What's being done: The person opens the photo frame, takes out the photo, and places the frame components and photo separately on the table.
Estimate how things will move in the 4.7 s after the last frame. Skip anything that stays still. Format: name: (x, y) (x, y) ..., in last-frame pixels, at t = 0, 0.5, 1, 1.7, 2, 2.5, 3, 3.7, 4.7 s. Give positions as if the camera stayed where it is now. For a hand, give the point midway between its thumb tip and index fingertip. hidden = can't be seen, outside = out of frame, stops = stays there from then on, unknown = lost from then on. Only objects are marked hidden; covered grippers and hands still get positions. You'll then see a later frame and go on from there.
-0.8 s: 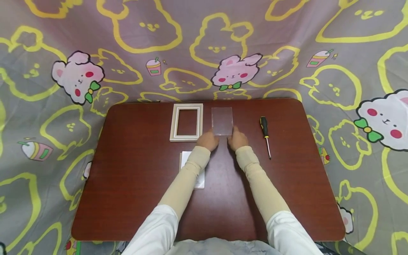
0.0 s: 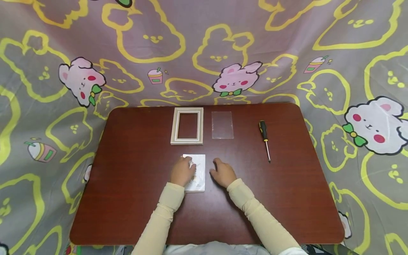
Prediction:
white photo with flower print: (194, 173) (194, 172) (195, 174) (216, 171) (225, 171) (229, 171) (225, 172) (222, 170) (222, 170)
left hand: (193, 162) (194, 172) (195, 173) (203, 171) (214, 171) (216, 171) (213, 171) (195, 169) unknown
right hand: (213, 165) (205, 174) (203, 177) (227, 172) (236, 171) (239, 170) (236, 172) (220, 169) unknown

